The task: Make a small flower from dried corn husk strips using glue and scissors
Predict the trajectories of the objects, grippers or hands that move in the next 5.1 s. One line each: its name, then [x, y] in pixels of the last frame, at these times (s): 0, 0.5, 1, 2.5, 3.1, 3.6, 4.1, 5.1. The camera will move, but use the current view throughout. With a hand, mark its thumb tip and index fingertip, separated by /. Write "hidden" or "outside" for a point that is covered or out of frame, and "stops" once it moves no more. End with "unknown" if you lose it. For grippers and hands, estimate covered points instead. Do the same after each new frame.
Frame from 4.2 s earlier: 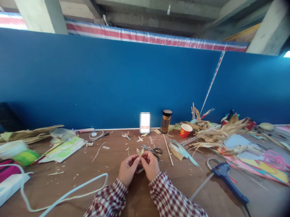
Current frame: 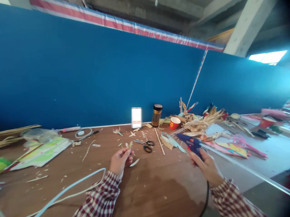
blue hot glue gun: [192, 143] [156, 139] [149, 148] [145, 152] [145, 153] [145, 153] [145, 153] [150, 151]
right hand: [190, 152]/[190, 154] [158, 146]/[154, 149] [150, 154]/[144, 156] [148, 157]/[145, 163] [148, 157]/[145, 164] [148, 158]/[145, 164] [148, 158]/[145, 165] [152, 157]/[150, 163]

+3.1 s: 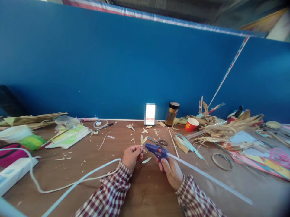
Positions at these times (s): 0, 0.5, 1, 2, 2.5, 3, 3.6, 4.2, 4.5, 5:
blue hot glue gun: [159, 152] [159, 152] [159, 152] [165, 151] [229, 158] [229, 166] stops
corn husk petal: [146, 160] [146, 160] [146, 160] [146, 160] [146, 160] [146, 160] [147, 160] [147, 151] [145, 148] [146, 149]
right hand: [163, 158]/[158, 164] [163, 158]/[158, 164] [162, 158]/[159, 165] [168, 159]/[164, 164] [232, 168]/[234, 166] [240, 172]/[239, 166] [147, 163]/[152, 158] [151, 151]/[151, 151] [146, 148]/[148, 144] [146, 147]/[147, 148]

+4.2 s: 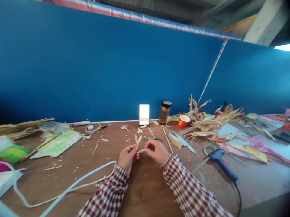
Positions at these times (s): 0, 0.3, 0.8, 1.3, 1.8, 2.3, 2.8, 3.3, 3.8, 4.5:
corn husk petal: [142, 151] [140, 148] [141, 148] [142, 144] [144, 144] [143, 148] [144, 145] [144, 144] [146, 146] [144, 145]
right hand: [146, 150]/[146, 150] [141, 147]/[143, 144] [141, 146]/[142, 148] [144, 145]/[143, 146] [143, 146]/[143, 147] [144, 146]/[144, 146] [143, 146]/[142, 148] [144, 146]/[142, 147] [145, 146]/[145, 143] [144, 145]/[143, 144]

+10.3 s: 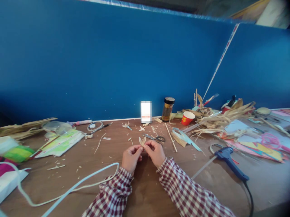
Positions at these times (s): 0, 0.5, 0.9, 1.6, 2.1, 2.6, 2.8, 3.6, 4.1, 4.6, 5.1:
right hand: [145, 145]/[144, 146] [145, 145]/[145, 147] [144, 145]/[145, 146] [144, 145]/[145, 146] [146, 145]/[146, 143] [151, 143]/[148, 142] [150, 144]/[147, 145] [149, 145]/[147, 146] [147, 145]/[148, 140] stops

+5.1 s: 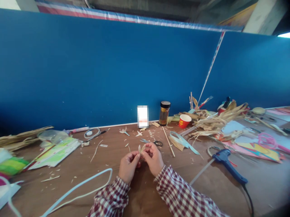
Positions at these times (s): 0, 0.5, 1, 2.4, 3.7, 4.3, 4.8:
small corn husk flower: [141, 149] [141, 150] [140, 150] [140, 149] [140, 149] [135, 148] [128, 146]
left hand: [141, 154]/[141, 154] [141, 155]/[141, 153] [141, 154]/[141, 153] [141, 154]/[141, 154] [141, 154]/[142, 154] [138, 152]/[137, 153] [131, 149]/[131, 150]
right hand: [143, 152]/[145, 146] [144, 151]/[145, 146] [143, 151]/[145, 146] [142, 151]/[143, 149] [142, 152]/[143, 153] [146, 149]/[145, 148] [148, 136]/[147, 136]

